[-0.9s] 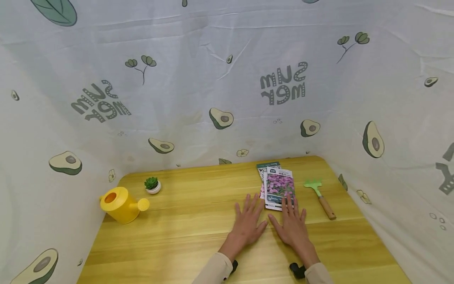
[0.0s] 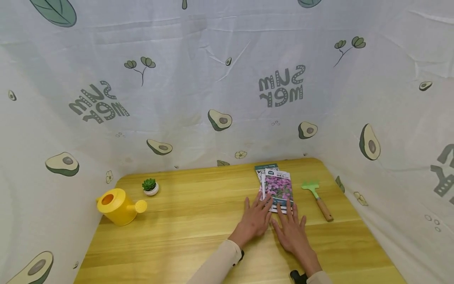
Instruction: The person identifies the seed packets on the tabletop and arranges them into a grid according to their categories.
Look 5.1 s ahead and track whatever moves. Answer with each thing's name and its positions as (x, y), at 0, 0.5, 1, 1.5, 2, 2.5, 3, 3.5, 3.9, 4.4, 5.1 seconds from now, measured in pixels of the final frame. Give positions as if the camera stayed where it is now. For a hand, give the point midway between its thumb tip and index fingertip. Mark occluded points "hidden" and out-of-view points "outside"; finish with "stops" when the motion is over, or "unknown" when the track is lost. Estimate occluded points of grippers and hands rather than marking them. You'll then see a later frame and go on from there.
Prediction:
purple flower seed packet: (278, 191) (278, 191) (274, 189) (266, 188) (260, 190) (256, 193) (252, 195) (250, 199) (248, 199) (246, 203) (241, 207)
left hand: (282, 206) (281, 208) (277, 208) (271, 208) (270, 211) (267, 208) (266, 210) (264, 212) (263, 209) (262, 212) (258, 215)

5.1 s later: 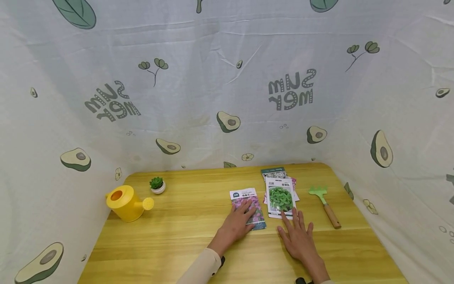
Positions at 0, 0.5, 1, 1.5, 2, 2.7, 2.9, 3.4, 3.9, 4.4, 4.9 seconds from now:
purple flower seed packet: (247, 209) (243, 215) (236, 219) (233, 223) (231, 227) (227, 231) (226, 232) (222, 235) (220, 238) stops
left hand: (264, 218) (260, 223) (253, 228) (249, 233) (247, 237) (243, 241) (241, 242) (238, 245) (236, 249) stops

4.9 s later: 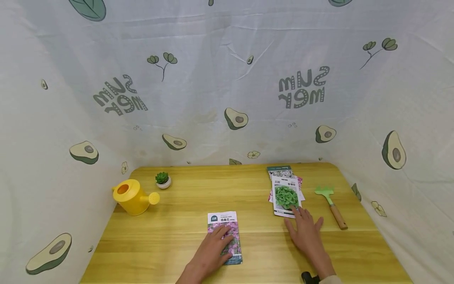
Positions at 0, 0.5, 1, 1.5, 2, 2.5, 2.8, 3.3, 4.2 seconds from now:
green herb seed packet: (287, 197) (287, 197) (286, 196) (287, 197) (286, 199) (283, 203) (282, 206) (278, 210) (273, 216)
left hand: (242, 248) (244, 234) stops
right hand: (298, 214) (301, 200) (295, 198) (295, 201) (293, 202) (291, 207) (290, 210) (286, 215) (281, 221)

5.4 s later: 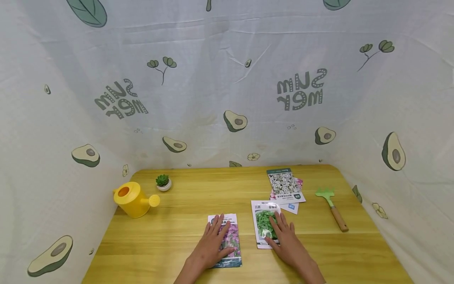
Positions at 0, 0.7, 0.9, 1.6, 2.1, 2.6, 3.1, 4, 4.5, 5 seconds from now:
green herb seed packet: (268, 225) (265, 229) (264, 230) (259, 237) stops
left hand: (242, 237) (242, 237) (242, 237) (242, 237) (242, 236) (242, 238) (242, 238) (241, 235) (251, 230) (282, 219)
right hand: (276, 229) (273, 235) (272, 236) (267, 243) unknown

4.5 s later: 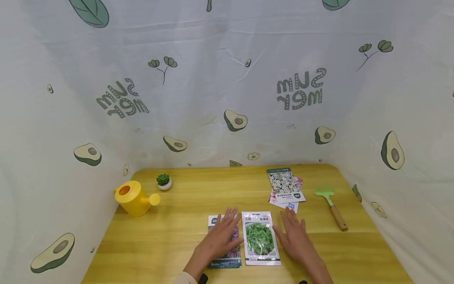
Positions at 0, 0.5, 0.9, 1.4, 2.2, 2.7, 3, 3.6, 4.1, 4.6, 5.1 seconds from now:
white daisy seed packet: (284, 185) (284, 185) (284, 185) (284, 185) (285, 186) (281, 185) (278, 185) (274, 185) (270, 185) (266, 185) (260, 185)
left hand: (251, 228) (282, 218) (292, 213) (297, 211) (297, 213) (293, 214) (290, 214) (286, 214) (280, 212) (275, 210) unknown
right hand: (286, 221) (294, 214) stops

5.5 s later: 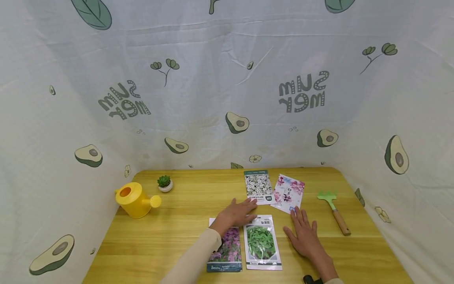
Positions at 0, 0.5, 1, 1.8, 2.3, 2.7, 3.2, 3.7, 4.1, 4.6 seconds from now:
white daisy seed packet: (258, 187) (252, 187) (248, 188) (242, 189) (236, 190) (232, 191) (229, 192) (226, 193) stops

